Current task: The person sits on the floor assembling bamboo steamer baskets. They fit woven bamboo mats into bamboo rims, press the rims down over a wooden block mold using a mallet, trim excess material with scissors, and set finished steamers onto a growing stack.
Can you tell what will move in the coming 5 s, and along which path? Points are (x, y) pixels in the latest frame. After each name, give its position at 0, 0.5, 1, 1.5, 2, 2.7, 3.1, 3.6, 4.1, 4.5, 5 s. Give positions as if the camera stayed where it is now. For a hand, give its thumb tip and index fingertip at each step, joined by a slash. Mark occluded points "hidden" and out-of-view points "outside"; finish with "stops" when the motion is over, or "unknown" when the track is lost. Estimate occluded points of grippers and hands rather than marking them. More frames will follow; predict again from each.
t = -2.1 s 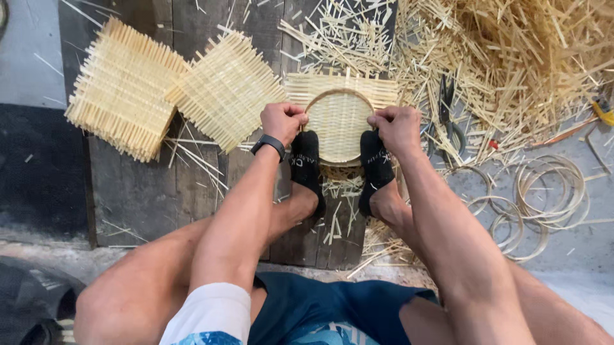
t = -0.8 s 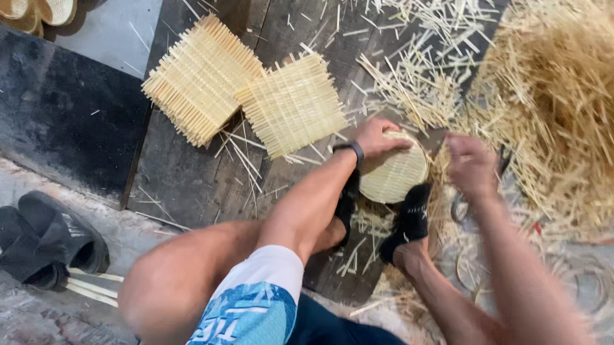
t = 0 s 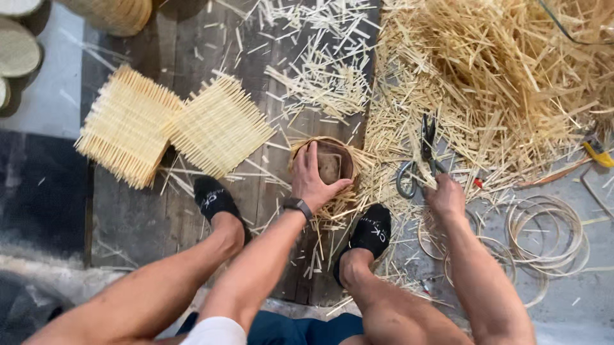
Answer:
large metal scissors: (425, 155) (426, 162) (422, 189) (398, 192) (388, 180) (386, 174) (384, 171) (381, 171) (374, 167) stops
round wooden mold with block handle: (326, 165) (338, 164) (335, 169) (333, 167) (338, 169) (335, 172) (338, 174) (332, 177) stops
bamboo rim: (324, 166) (337, 164) (334, 168) (331, 166) (337, 169) (335, 172) (337, 174) (330, 176) stops
left hand: (346, 180)/(313, 142) (349, 183)/(348, 142) (338, 191)/(335, 151) (339, 190)/(332, 149) (355, 186)/(327, 153) (340, 191)/(332, 151) (335, 193)/(341, 156) (322, 196)/(345, 167) (341, 194)/(324, 152) (331, 198)/(334, 154) (336, 192)/(319, 152)
right hand: (422, 183)/(433, 177) (421, 185)/(443, 183) (401, 211)/(408, 209) (380, 205)/(392, 214) (395, 194)/(410, 188) (394, 183)/(408, 180) (398, 182)/(409, 175) (384, 185)/(408, 170) (383, 187)/(402, 169) stops

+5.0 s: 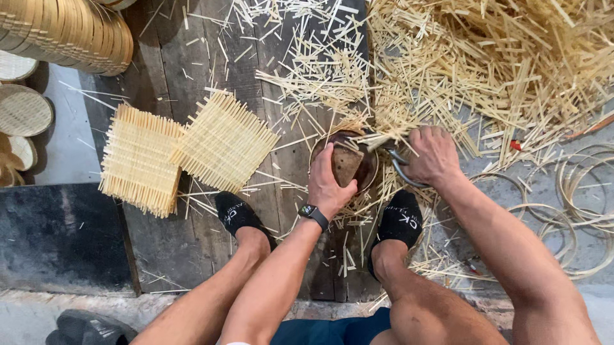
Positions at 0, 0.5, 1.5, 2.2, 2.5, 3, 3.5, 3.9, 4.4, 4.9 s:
large metal scissors: (390, 149) (388, 149) (442, 124) stops
round wooden mold with block handle: (345, 163) (346, 167) (346, 170) (351, 170) (354, 169) (354, 163) (367, 159) (395, 162) (384, 168) (347, 160)
woven bamboo mat: hidden hidden hidden hidden hidden hidden (352, 148) (318, 154) outside outside
bamboo rim: (345, 163) (345, 166) (345, 169) (352, 170) (354, 169) (353, 164) (352, 148) (318, 154) outside outside
left hand: (354, 180)/(328, 142) (342, 185)/(345, 143) (327, 138)/(326, 138) (320, 165)/(318, 167) (324, 170)/(321, 169) (343, 181)/(344, 176) (349, 156)/(345, 138) (309, 122)/(306, 128) (279, 53)/(292, 45) (324, 141)/(323, 136)
right hand: (402, 160)/(421, 139) (408, 159)/(420, 140) (423, 159)/(441, 142) (380, 177)/(377, 178) (382, 172)/(381, 175) (376, 177)/(372, 178) (360, 170)/(370, 158) (419, 164)/(405, 163) (404, 173)/(394, 166) (382, 145)/(366, 145)

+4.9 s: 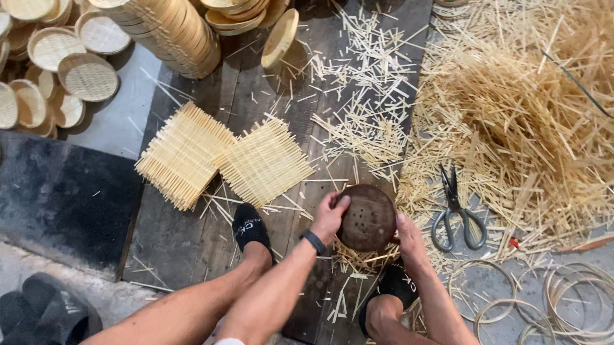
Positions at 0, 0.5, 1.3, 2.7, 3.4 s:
woven bamboo mat: (280, 39) (288, 53) hidden hidden hidden
bamboo rim: (280, 39) (288, 53) hidden hidden hidden
woven bamboo mat: (264, 163) (264, 163) (264, 163) (330, 168) (355, 220)
left hand: (349, 195)/(348, 191) (289, 77)/(290, 92) (339, 87)/(338, 94) (290, 176)/(290, 175) (325, 215)/(322, 204)
right hand: (401, 215)/(385, 210) (394, 282)/(387, 276) (390, 271)/(387, 271) (411, 239)/(399, 239) (382, 226)/(401, 211)

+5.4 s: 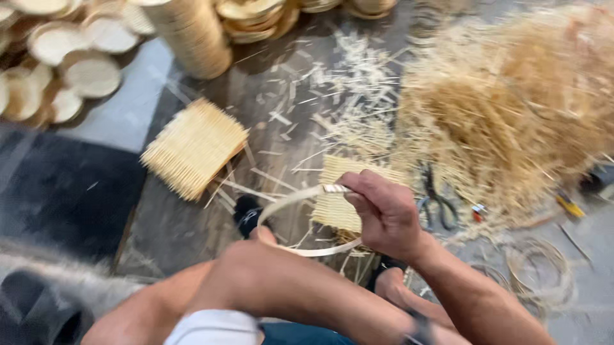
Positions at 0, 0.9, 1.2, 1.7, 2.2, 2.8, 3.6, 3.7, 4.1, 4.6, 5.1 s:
woven bamboo mat: (353, 195) (353, 195) (353, 195) (353, 195) (353, 195) (353, 195) (353, 195) (353, 195) (358, 203) (374, 202) (370, 200)
bamboo rim: (315, 220) (377, 244) (373, 221) (367, 193) (357, 193) (352, 205) (356, 207) (355, 208) (352, 209) (359, 213) (358, 210)
left hand: outside (353, 141)/(349, 187) (355, 147)/(355, 181) (350, 149)/(346, 162) (330, 161)/(330, 167) (327, 193)/(325, 190) (332, 199)/(328, 192) (331, 198)/(327, 192) (327, 201)/(324, 195) (363, 182)/(363, 181) (364, 180)/(363, 181)
right hand: (363, 191)/(353, 184) (368, 192)/(373, 183) (377, 177)/(381, 173) (410, 164)/(401, 182) (389, 193)/(390, 191) (380, 202)/(384, 199) (382, 200)/(387, 198) (382, 200)/(385, 199) (379, 201)/(381, 191) (332, 242)/(344, 206) (344, 226)/(350, 200)

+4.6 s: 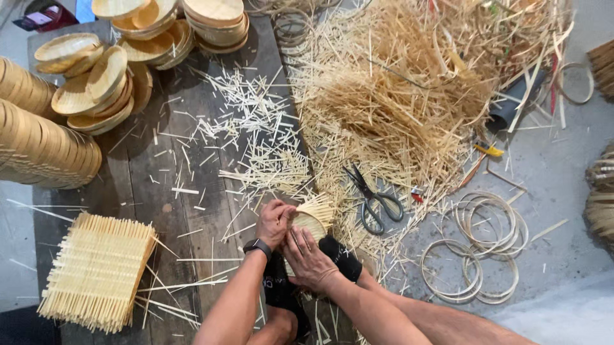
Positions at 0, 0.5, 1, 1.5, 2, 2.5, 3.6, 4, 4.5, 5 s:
large metal scissors: (369, 196) (369, 196) (369, 196) (369, 196) (367, 200) (365, 231) (344, 217) (342, 216) (340, 217) (332, 217)
woven bamboo mat: (306, 228) (302, 229) (297, 241) (307, 248) (301, 242) (298, 226) stops
left hand: (292, 207)/(293, 206) (292, 205)/(294, 205) (291, 205)/(290, 208) (302, 256)/(306, 250) (317, 253)/(288, 224) (309, 252)/(311, 217) (312, 242)/(294, 210) (306, 245)/(284, 212) (314, 244)/(282, 217) (314, 243)/(290, 213)
right hand: (289, 281)/(284, 241) (292, 262)/(288, 232) (295, 201)/(296, 210) (398, 216)/(409, 217) (371, 219)/(378, 203) (359, 243)/(370, 243) (350, 224)/(365, 214) (353, 219)/(361, 212) (349, 221)/(358, 211) (341, 226)/(355, 215)

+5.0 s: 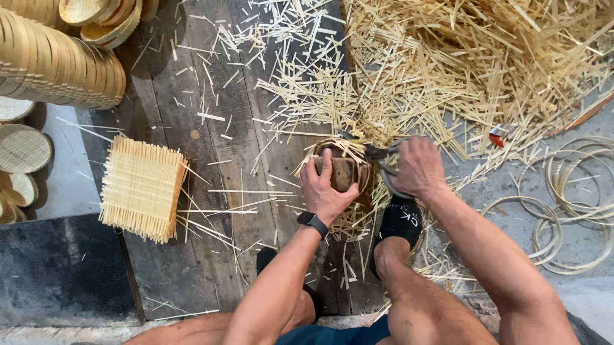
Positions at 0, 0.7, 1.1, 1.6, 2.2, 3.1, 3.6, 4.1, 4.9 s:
large metal scissors: (381, 154) (387, 157) (387, 154) (386, 153) (374, 150) (378, 153) (376, 157) (457, 164) (423, 120)
left hand: (354, 184)/(328, 148) (350, 188)/(315, 151) (347, 188)/(324, 151) (343, 186)/(326, 148) (352, 183)/(336, 152) (336, 195)/(340, 159) (327, 203)/(345, 171) (332, 171)/(308, 150) (333, 143)/(329, 142)
right hand: (391, 166)/(410, 154) (401, 159)/(414, 149) (406, 159)/(413, 148) (396, 161)/(412, 149) (385, 163)/(405, 147) (390, 166)/(409, 148) (393, 167)/(407, 155) (443, 172)/(455, 173) (417, 155)/(433, 140)

